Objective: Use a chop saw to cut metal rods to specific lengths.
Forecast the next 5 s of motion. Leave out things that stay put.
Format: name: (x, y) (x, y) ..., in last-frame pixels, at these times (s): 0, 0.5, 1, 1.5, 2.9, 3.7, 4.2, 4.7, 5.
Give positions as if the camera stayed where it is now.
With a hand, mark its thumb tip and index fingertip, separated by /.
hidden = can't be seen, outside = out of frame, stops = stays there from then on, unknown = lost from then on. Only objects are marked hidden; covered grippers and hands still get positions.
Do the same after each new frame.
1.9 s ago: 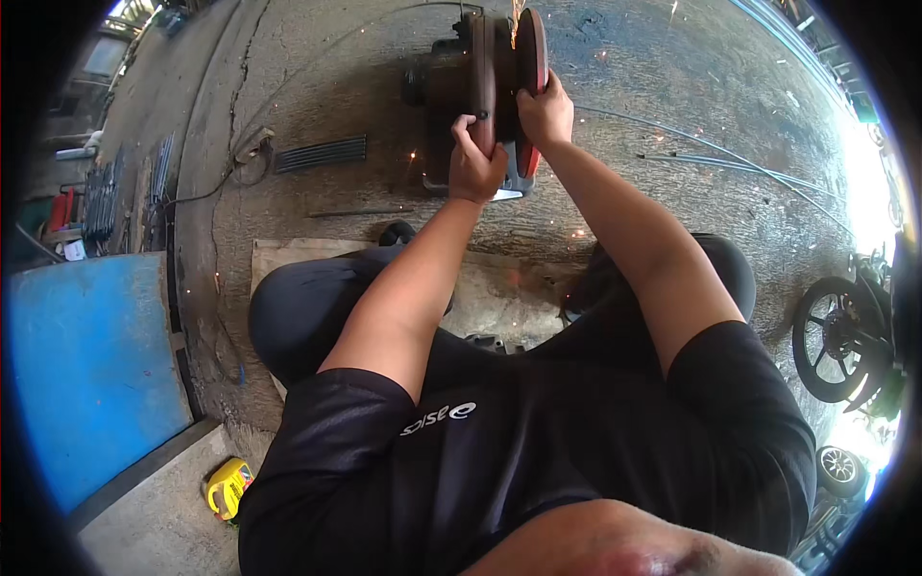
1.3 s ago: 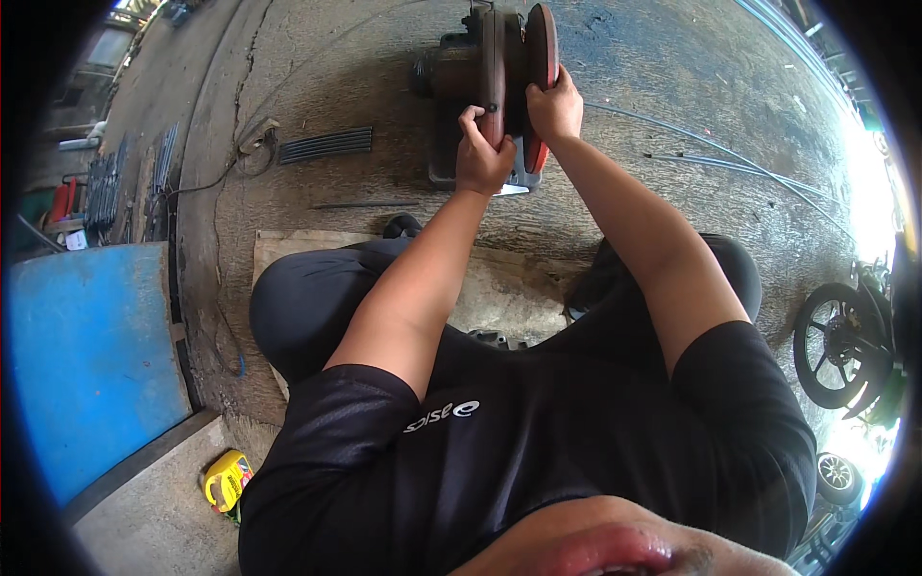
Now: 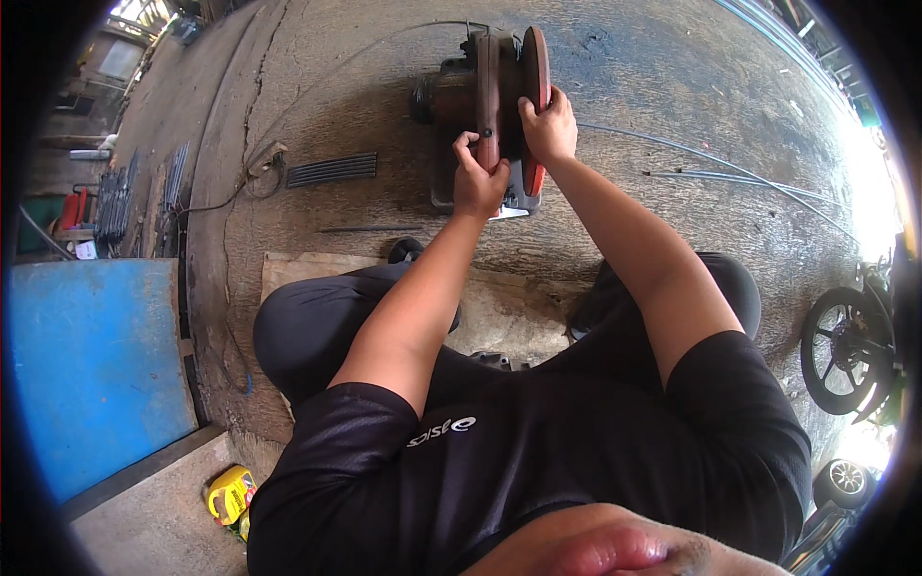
red chop saw head: (494, 95) (496, 95) (494, 95) (494, 96) (495, 95) (506, 34) outside (491, 16) (491, 16)
left hand: (504, 161)/(474, 136) (505, 161)/(475, 136) (502, 161)/(473, 136) (503, 161)/(472, 137) (504, 161)/(474, 134) outside outside (465, 146)/(470, 158) (484, 203)/(486, 217)
right hand: (523, 101)/(552, 87) (532, 92)/(552, 88) (529, 94)/(551, 88) (529, 94)/(551, 90) (530, 95)/(552, 89) (548, 9)/outside outside outside/(474, 1) (493, 221)/(512, 215)

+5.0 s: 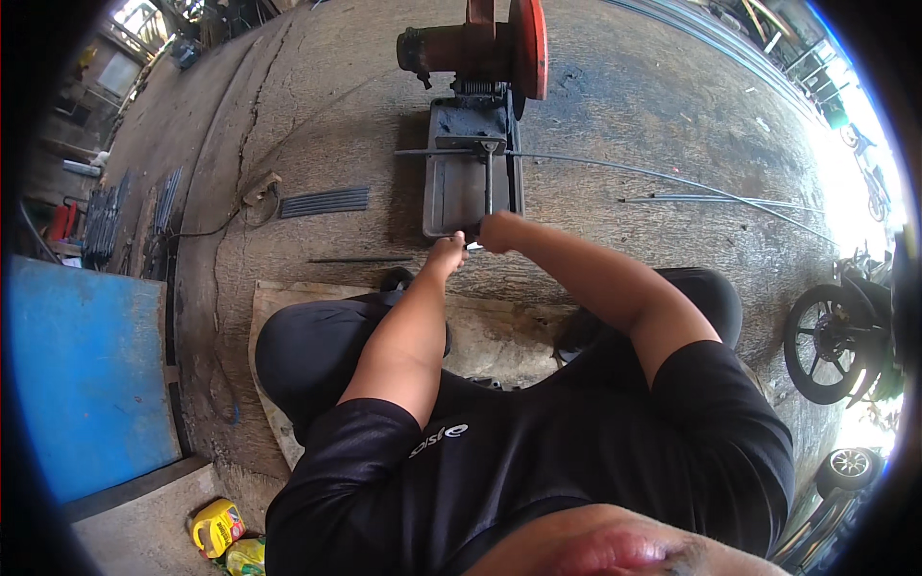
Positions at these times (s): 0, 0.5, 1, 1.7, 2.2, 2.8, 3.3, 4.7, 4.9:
left hand: (463, 234)/(465, 248) (469, 243)/(465, 248) (467, 261)/(468, 266) (453, 227)/(454, 245) (472, 242)/(455, 251) (479, 224)/(468, 233) (452, 235)/(439, 242) stops
right hand: (474, 250)/(491, 243) (483, 253)/(503, 256) (474, 247)/(510, 255) (521, 284)/(507, 269) (522, 265)/(515, 249) (557, 268)/(535, 271) (528, 266)/(511, 256) (525, 255)/(511, 247) (524, 257)/(506, 248)

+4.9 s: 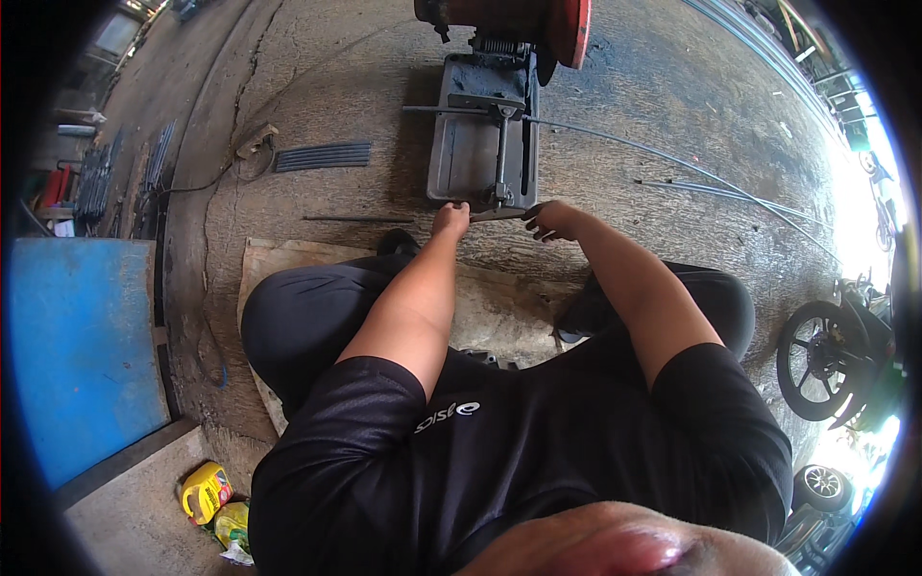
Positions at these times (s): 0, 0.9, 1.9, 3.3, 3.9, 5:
left hand: (467, 204)/(458, 211) (468, 211)/(460, 213) (496, 198)/(490, 210) (485, 218)/(471, 218) (463, 194)/(467, 216) (483, 197)/(481, 214)
right hand: (541, 233)/(523, 221) (550, 232)/(541, 228) (556, 241)/(546, 232) (542, 234)/(532, 228) (538, 255)/(516, 255) (536, 262)/(525, 251)

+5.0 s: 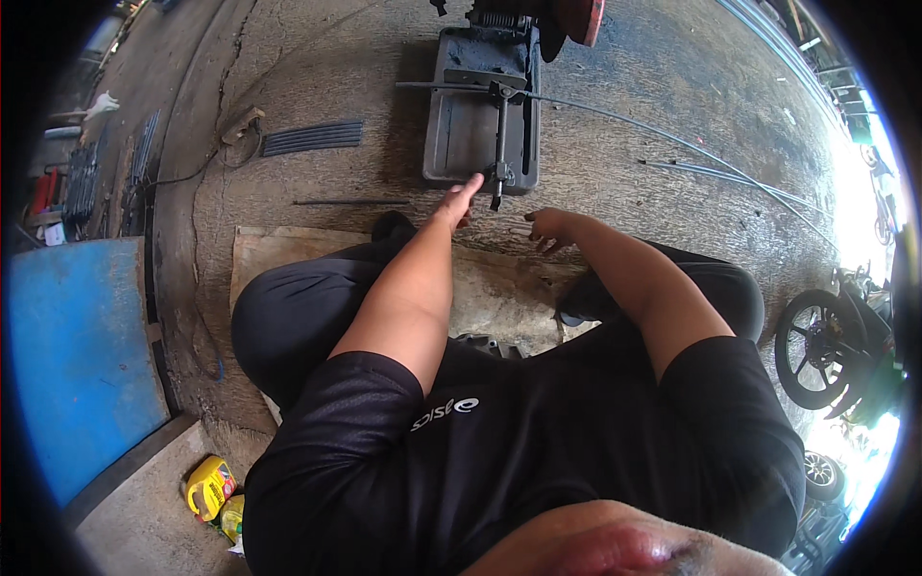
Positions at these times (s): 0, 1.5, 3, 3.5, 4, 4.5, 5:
short steel rod: (458, 86) (458, 86) (472, 86) (674, 165) (563, 59) (566, 91) (728, 69)
left hand: (474, 174)/(472, 192) (403, 151)/(406, 160) (446, 8)/(458, 15) unknown
right hand: (532, 241)/(520, 229) (442, 145)/(441, 152) (476, 77)/(488, 80) (561, 88)/(510, 99) (545, 73)/(505, 97) (528, 99)/(510, 114) (673, 17)/(644, 24)

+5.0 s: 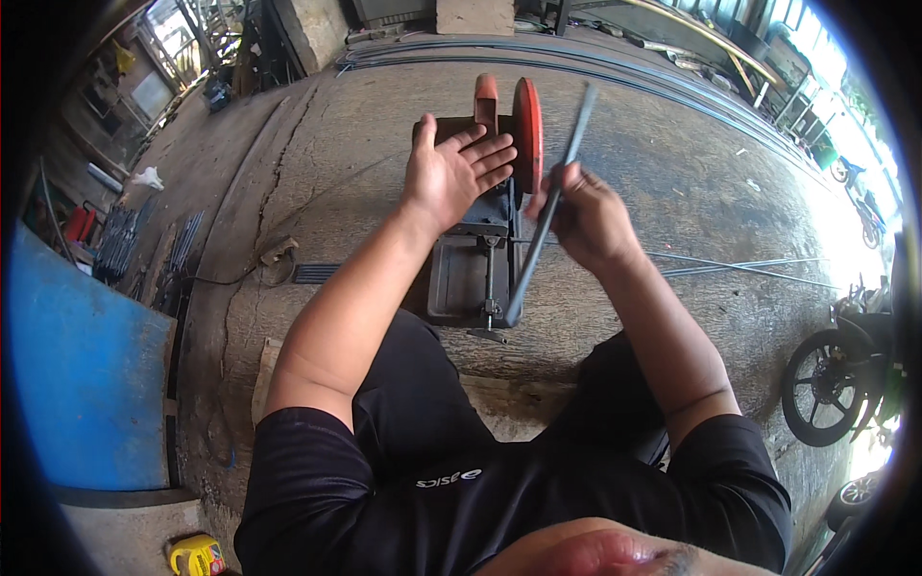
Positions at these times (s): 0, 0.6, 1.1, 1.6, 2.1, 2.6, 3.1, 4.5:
short steel rod: (552, 202) (551, 162) (522, 188) (500, 212) (498, 218) (527, 227) (582, 217) (522, 279)
left hand: (431, 117)/(491, 133) (509, 130)/(518, 133) (498, 140)/(511, 140) (390, 107)/(488, 97) (395, 108)/(500, 102) (432, 135)/(475, 152) (507, 128)/(495, 100) (478, 86)/(479, 92)
right hand: (569, 164)/(553, 176) (577, 169)/(553, 175) (529, 203)/(522, 210) (504, 218)/(494, 233) (503, 222)/(494, 238) (533, 215)/(513, 229) (584, 197)/(574, 207) (528, 261)/(519, 274)

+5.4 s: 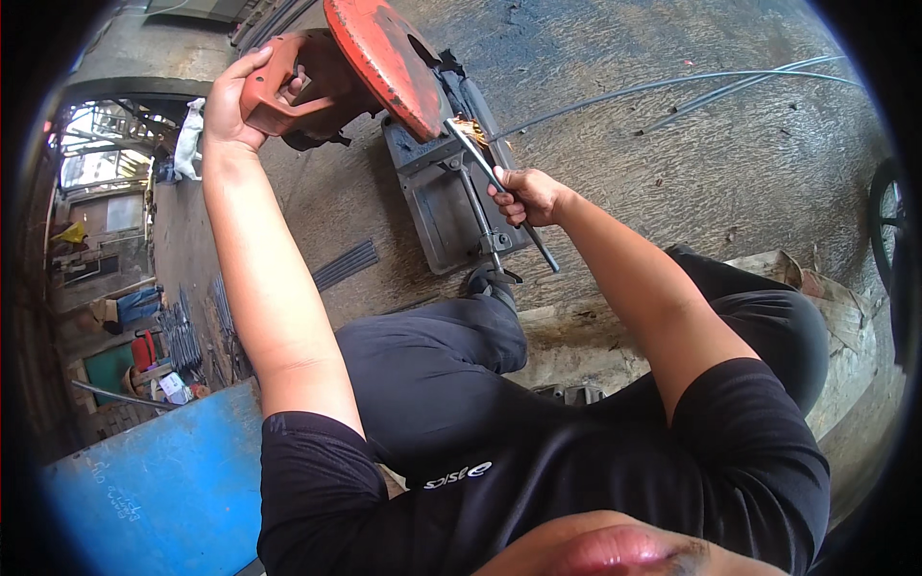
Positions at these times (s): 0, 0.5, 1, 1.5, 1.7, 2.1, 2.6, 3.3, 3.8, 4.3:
red chop saw head: (346, 75) (346, 74) (365, 88) (383, 102) (375, 98) stops
short steel rod: (504, 193) (508, 187) (512, 186) (527, 188) (520, 180) (518, 173) (515, 174) (519, 193) (516, 181) (517, 182)
left hand: (265, 51)/(290, 46) (266, 52)/(289, 45) (288, 88)/(296, 72) (315, 121)/(294, 97) (297, 94)/(305, 93) (304, 106)/(279, 94) (305, 104)/(297, 90) stops
right hand: (495, 168)/(493, 191) (495, 167)/(497, 184) (495, 179)/(512, 182) (510, 178)/(507, 183) (509, 174)/(509, 175) (502, 164)/(507, 166) (496, 169)/(507, 168) (497, 169)/(495, 183) (490, 166)/(501, 174) (491, 164)/(504, 175)

